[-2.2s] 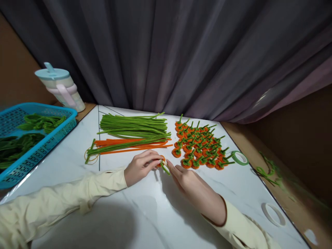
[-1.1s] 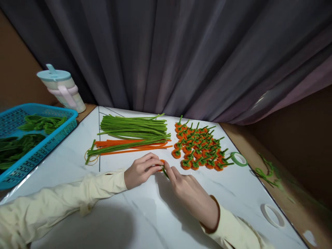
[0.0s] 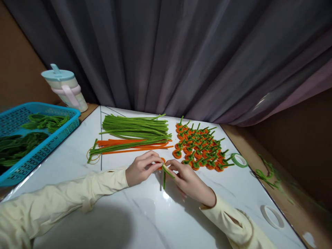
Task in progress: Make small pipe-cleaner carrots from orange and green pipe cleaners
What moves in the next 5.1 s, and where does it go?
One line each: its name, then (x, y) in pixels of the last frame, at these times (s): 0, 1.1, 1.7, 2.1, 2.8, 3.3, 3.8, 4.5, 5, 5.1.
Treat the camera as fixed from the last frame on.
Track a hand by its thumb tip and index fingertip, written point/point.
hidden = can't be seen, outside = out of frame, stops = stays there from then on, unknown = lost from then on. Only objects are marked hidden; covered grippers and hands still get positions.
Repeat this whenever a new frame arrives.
orange and green pipe-cleaner carrot: (163, 165) (162, 166) (160, 169) (158, 171) (159, 174) (158, 168) (158, 165) (163, 172) stops
left hand: (159, 165)/(164, 164) (160, 172)/(167, 165) (159, 172)/(164, 172) (160, 168)/(162, 171) (163, 169)/(161, 175) (160, 163)/(162, 168) (161, 157)/(161, 164) (163, 166)/(167, 169) (164, 167)/(163, 171) (163, 166)/(163, 169)
right hand: (166, 169)/(164, 170) (165, 169)/(163, 171) (163, 174)/(160, 177) (164, 175)/(161, 178) (164, 181)/(163, 183) (166, 174)/(166, 179) (167, 177)/(166, 175) stops

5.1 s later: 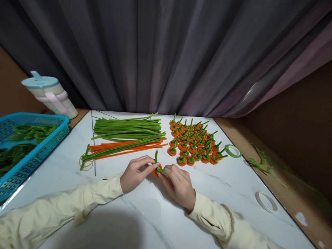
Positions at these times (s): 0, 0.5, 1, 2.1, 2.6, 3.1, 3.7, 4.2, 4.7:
orange and green pipe-cleaner carrot: (156, 170) (157, 165) (157, 165) (157, 175) (157, 169) (159, 167) (160, 170) (160, 174) (160, 180)
left hand: (157, 165)/(157, 168) (152, 167)/(158, 166) (152, 167)/(157, 166) (161, 169)/(157, 171) (159, 165)/(157, 166) (154, 172)/(161, 167) (158, 171)/(152, 177) (157, 174)/(154, 181) (159, 182)/(153, 187)
right hand: (162, 175)/(160, 173) (159, 167)/(156, 173) (160, 167)/(159, 171) (165, 180)/(160, 178) (168, 174)/(162, 172) (161, 168)/(162, 177) (162, 172)/(163, 178) (163, 176)/(165, 182) (172, 193)/(164, 189)

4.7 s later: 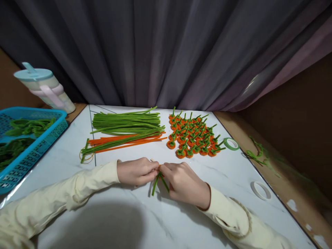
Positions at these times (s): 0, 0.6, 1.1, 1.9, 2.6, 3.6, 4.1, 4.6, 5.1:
orange and green pipe-cleaner carrot: (159, 171) (162, 170) (162, 169) (162, 166) (161, 166) (162, 166) (160, 158) (156, 154) (155, 146)
thin wooden stick: hidden hidden hidden (177, 178) (176, 179) (174, 170) (173, 167) (174, 164) (176, 174)
left hand: (158, 173)/(152, 177) (161, 164)/(151, 170) (159, 167)/(156, 170) (162, 156)/(161, 162) (164, 161)/(164, 170) (161, 163)/(164, 163) (160, 161)/(159, 155) (156, 152)/(161, 143) (155, 147)/(158, 140)
right hand: (171, 182)/(163, 179) (171, 170)/(168, 171) (168, 169)/(168, 171) (167, 166)/(170, 169) (164, 163)/(164, 166) (164, 160)/(166, 160) (179, 175)/(170, 166) (175, 163)/(170, 158) (173, 172)/(170, 176)

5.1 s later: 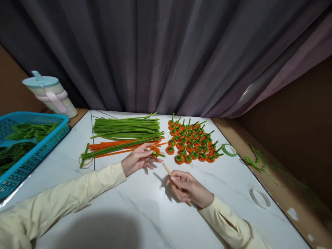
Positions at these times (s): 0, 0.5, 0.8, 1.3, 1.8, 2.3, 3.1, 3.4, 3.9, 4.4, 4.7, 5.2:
orange and green pipe-cleaner carrot: (155, 151) (158, 161) (161, 167) (161, 167) (161, 169) (159, 172) (159, 169) (158, 164) (153, 170) (158, 183) (158, 185) (164, 180)
thin wooden stick: (174, 179) (179, 185) (182, 188) (185, 194) (184, 193) (171, 179) (168, 177) (169, 176) (170, 172) (166, 170) stops
left hand: (154, 152)/(157, 146) (162, 166)/(163, 156) (162, 167)/(167, 159) (162, 167)/(162, 163) (162, 168)/(162, 165) (161, 168)/(161, 169) (162, 170)/(159, 165) (161, 164)/(158, 159) (155, 165)/(159, 166) (165, 177)/(165, 177) (167, 176)/(165, 179) (167, 188)/(170, 172)
right hand: (172, 177)/(168, 182) (172, 171)/(162, 164) (172, 171)/(162, 177) (172, 176)/(162, 174) (169, 179)/(160, 175) (168, 180)/(169, 194) (169, 181)/(159, 169) (168, 179)/(161, 165) (173, 177)/(167, 163) (169, 186)/(160, 183) (168, 186)/(161, 187) (171, 186)/(166, 186)

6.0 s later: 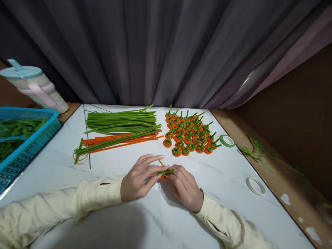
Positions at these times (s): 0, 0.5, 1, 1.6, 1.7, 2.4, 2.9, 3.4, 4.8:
orange and green pipe-cleaner carrot: (164, 174) (165, 172) (164, 173) (162, 173) (162, 175) (162, 181) (161, 181) (161, 181) (157, 173)
left hand: (160, 178)/(167, 170) (163, 169)/(159, 176) (164, 164)/(164, 179) (163, 170)/(167, 171) (162, 171)/(168, 171) (163, 181)/(166, 182) (161, 177)/(165, 173) (162, 180)/(160, 174) (164, 165)/(155, 178)
right hand: (171, 180)/(164, 177) (171, 180)/(164, 177) (172, 183)/(164, 180) (170, 172)/(167, 170) (170, 173)/(166, 171) (166, 173)/(162, 179) (174, 178)/(165, 174) (169, 181)/(167, 185) (164, 177)/(161, 174)

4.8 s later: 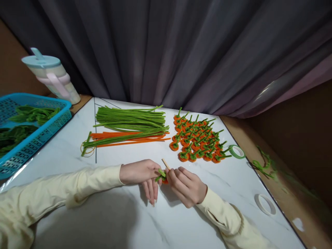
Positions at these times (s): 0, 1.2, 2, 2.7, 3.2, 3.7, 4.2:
orange and green pipe-cleaner carrot: (163, 177) (165, 177) (163, 171) (163, 172) (165, 167) (166, 162) (163, 164)
thin wooden stick: (168, 167) (175, 182) (179, 187) (175, 181) (175, 181) (172, 194) (172, 194)
left hand: (172, 170)/(161, 182) (163, 184)/(157, 187) (163, 166)/(158, 171) (161, 169)/(157, 175) (160, 164)/(157, 172) (163, 159)/(160, 169) (167, 160)/(166, 157)
right hand: (170, 183)/(167, 178) (172, 183)/(171, 187) (173, 173)/(166, 167) (171, 176)/(163, 170) (176, 170)/(165, 160) (171, 166)/(164, 157) (172, 166)/(169, 163)

